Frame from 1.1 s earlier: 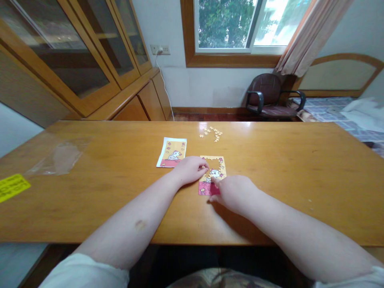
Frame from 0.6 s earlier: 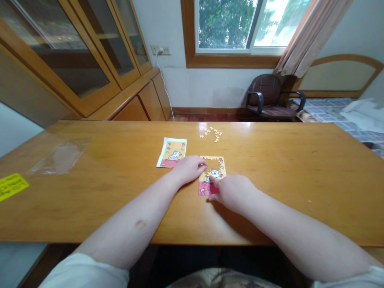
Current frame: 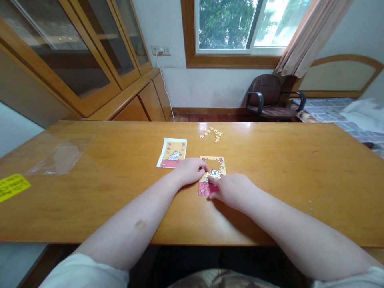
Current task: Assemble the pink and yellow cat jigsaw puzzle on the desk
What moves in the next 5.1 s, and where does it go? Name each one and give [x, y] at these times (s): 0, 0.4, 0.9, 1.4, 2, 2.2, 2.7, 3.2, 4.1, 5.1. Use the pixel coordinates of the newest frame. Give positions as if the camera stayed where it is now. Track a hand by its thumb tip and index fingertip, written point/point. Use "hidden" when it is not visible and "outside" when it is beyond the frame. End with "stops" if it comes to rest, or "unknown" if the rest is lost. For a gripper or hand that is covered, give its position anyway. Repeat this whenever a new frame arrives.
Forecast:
small yellow jigsaw piece: hidden hidden hidden hidden [208, 140] [211, 144] [217, 148] [218, 149] [215, 165] [214, 165]
left hand: [203, 170]/[208, 172] [202, 171]/[207, 175] [202, 170]/[208, 173] [199, 160]/[204, 162] [199, 161]/[204, 163] [199, 161]/[204, 163] [197, 160]/[203, 162] [205, 170]/[211, 171] [205, 177]/[215, 176] [204, 177]/[215, 176]
right hand: [210, 196]/[210, 180] [209, 194]/[212, 180] [207, 182]/[215, 179] [218, 144]/[221, 141] [210, 144]/[208, 140] [213, 148]/[211, 146] [219, 150]/[217, 148] [219, 151]/[217, 150] [216, 167]/[215, 165] [214, 167]/[214, 166]

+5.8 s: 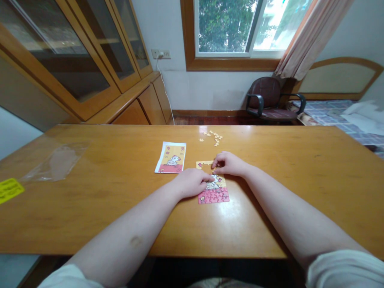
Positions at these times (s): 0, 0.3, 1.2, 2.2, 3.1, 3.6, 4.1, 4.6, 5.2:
bunch of loose yellow jigsaw pieces: [217, 138] [217, 138] [215, 136] [213, 141] [231, 151] [233, 153] stops
small yellow jigsaw piece: hidden hidden hidden hidden [226, 149] [226, 150] [225, 153] [226, 154] [208, 177]
left hand: [204, 183]/[215, 181] [204, 182]/[214, 180] [201, 173]/[210, 172] [202, 173]/[210, 172] [201, 174]/[210, 173] [199, 168]/[205, 168] [201, 168]/[205, 168] [200, 167]/[204, 167] [197, 167]/[201, 167]
right hand: [214, 173]/[213, 169] [215, 160]/[217, 162] [211, 139]/[215, 128] [207, 146]/[210, 133] [236, 145]/[233, 141] [230, 149]/[229, 147] [226, 153]/[226, 153] [226, 155]/[227, 156] [213, 179]/[211, 180]

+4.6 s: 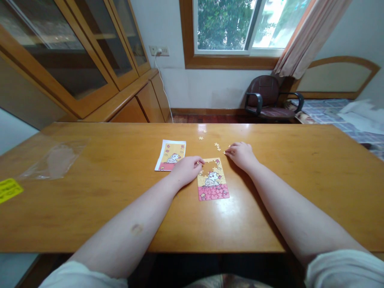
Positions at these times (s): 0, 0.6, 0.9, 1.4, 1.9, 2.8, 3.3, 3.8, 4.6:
small yellow jigsaw piece: [225, 152] [208, 174] [204, 174] stops
right hand: [226, 153]/[226, 153] [213, 176]/[210, 177] [208, 180]/[205, 177] [203, 209]/[207, 183] [202, 201]/[207, 178] [200, 192]/[204, 173] [200, 186]/[206, 177] [240, 146]/[238, 147] [233, 157]/[233, 158]

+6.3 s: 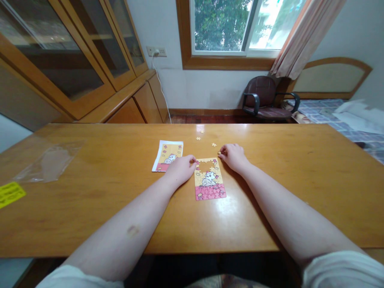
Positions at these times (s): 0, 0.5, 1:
small yellow jigsaw piece: [220, 154] [209, 170] [210, 170]
right hand: [220, 155]/[221, 153] [209, 169]/[209, 171] [212, 174]/[214, 176]

